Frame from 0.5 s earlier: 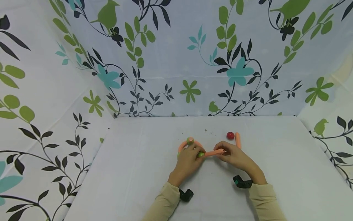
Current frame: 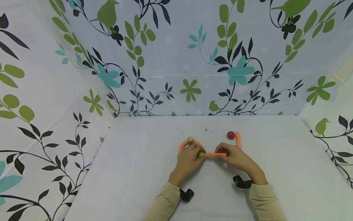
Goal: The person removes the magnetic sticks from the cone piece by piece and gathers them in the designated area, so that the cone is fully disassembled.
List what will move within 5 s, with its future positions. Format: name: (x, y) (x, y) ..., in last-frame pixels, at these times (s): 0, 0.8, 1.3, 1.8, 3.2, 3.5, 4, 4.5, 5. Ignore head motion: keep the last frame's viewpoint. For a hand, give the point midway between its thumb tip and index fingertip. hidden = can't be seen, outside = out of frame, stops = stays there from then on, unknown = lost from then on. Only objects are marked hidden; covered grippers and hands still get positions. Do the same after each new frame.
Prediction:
short straight peach stick: (215, 155) (214, 158) (213, 158) (222, 151) (253, 138) (252, 140) (250, 141) stops
long straight peach stick: (191, 139) (191, 139) (191, 139) (191, 139) (193, 139) (194, 140) (198, 139) (200, 139) (202, 141)
green magnetic ball: (190, 142) (190, 142) (191, 141) (191, 141) (196, 140) (197, 141) (202, 141) (206, 142) (208, 146)
green magnetic ball: (179, 156) (179, 156) (179, 156) (178, 156) (180, 152) (181, 151) (184, 146) (186, 143) (190, 141)
green magnetic ball: (201, 155) (201, 156) (201, 155) (201, 156) (202, 158) (202, 159) (201, 159) (199, 160) (195, 160)
curved peach stick: (181, 145) (182, 145) (181, 145) (181, 145) (186, 144) (187, 143) (192, 141) (195, 139) (198, 140)
curved peach stick: (199, 144) (199, 144) (198, 144) (199, 144) (203, 147) (203, 148) (206, 149) (207, 152) (206, 156)
left hand: (202, 154) (202, 154) (202, 154) (202, 156) (202, 159) (202, 159) (201, 161) (199, 160) (192, 159)
right hand: (213, 155) (212, 157) (213, 158) (222, 150) (251, 138) (251, 140) (248, 141) stops

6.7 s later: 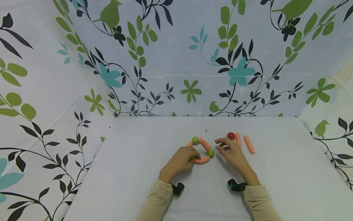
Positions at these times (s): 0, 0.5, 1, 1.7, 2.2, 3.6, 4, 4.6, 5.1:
long straight peach stick: (205, 145) (205, 146) (205, 146) (205, 147) (206, 149) (208, 150) (209, 156) (204, 158) (209, 154)
left hand: (195, 159) (194, 158) (193, 158) (192, 158) (192, 158) (198, 155) (198, 155) (202, 156) (199, 155)
right hand: (213, 145) (205, 149) (205, 151) (204, 152) (203, 153) (205, 154) (205, 154) (205, 154) (210, 152)

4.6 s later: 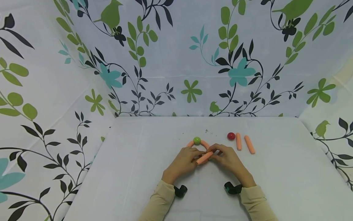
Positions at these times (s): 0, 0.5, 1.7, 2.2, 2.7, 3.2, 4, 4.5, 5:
long straight peach stick: (205, 158) (209, 155) (245, 136) (257, 136) (259, 142) stops
right hand: (205, 154) (211, 152) (247, 139) (258, 142) (260, 146) (260, 147) (261, 146) (262, 144) (260, 140)

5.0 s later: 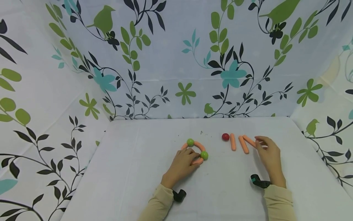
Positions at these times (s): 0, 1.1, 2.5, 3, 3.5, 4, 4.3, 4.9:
green magnetic ball: (204, 155) (203, 155) (203, 154) (204, 154) (205, 154) (206, 154) (207, 152) (216, 148)
right hand: (253, 139) (223, 141) (200, 154) (200, 154) (200, 154) (201, 154) (202, 153) (212, 148)

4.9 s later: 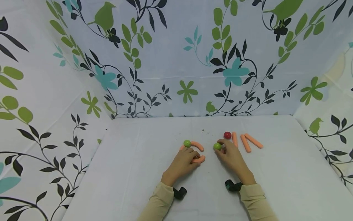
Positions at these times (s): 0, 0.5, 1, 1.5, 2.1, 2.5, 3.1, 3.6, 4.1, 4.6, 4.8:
green magnetic ball: (217, 147) (224, 144) (228, 144) stops
curved peach stick: (199, 160) (198, 161) (197, 162) (197, 163) (197, 163) (197, 163) (198, 166) (198, 168) (199, 168) (203, 162) (206, 152)
left hand: (197, 160) (197, 161) (197, 161) (187, 161) (184, 162) (185, 164) stops
right hand: (213, 146) (221, 144) (225, 143) (225, 143) (210, 154) (200, 161) (195, 166) (194, 168) (197, 169) (200, 161) (203, 152)

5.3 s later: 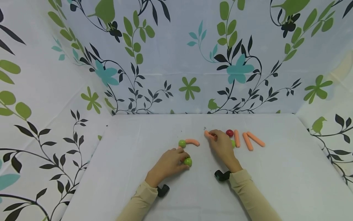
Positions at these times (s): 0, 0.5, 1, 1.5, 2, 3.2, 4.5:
green magnetic ball: (182, 144) (183, 144) (184, 144) (185, 144) (188, 144) (191, 147) (193, 153)
curved peach stick: (192, 142) (194, 143) (195, 143) (196, 144) (197, 144) (200, 149) (209, 141)
left hand: (186, 163) (186, 164) (185, 165) (185, 165) (186, 165) (184, 166) (171, 161)
right hand: (206, 136) (208, 135) (208, 136) (207, 134) (194, 141) (192, 148) (204, 140)

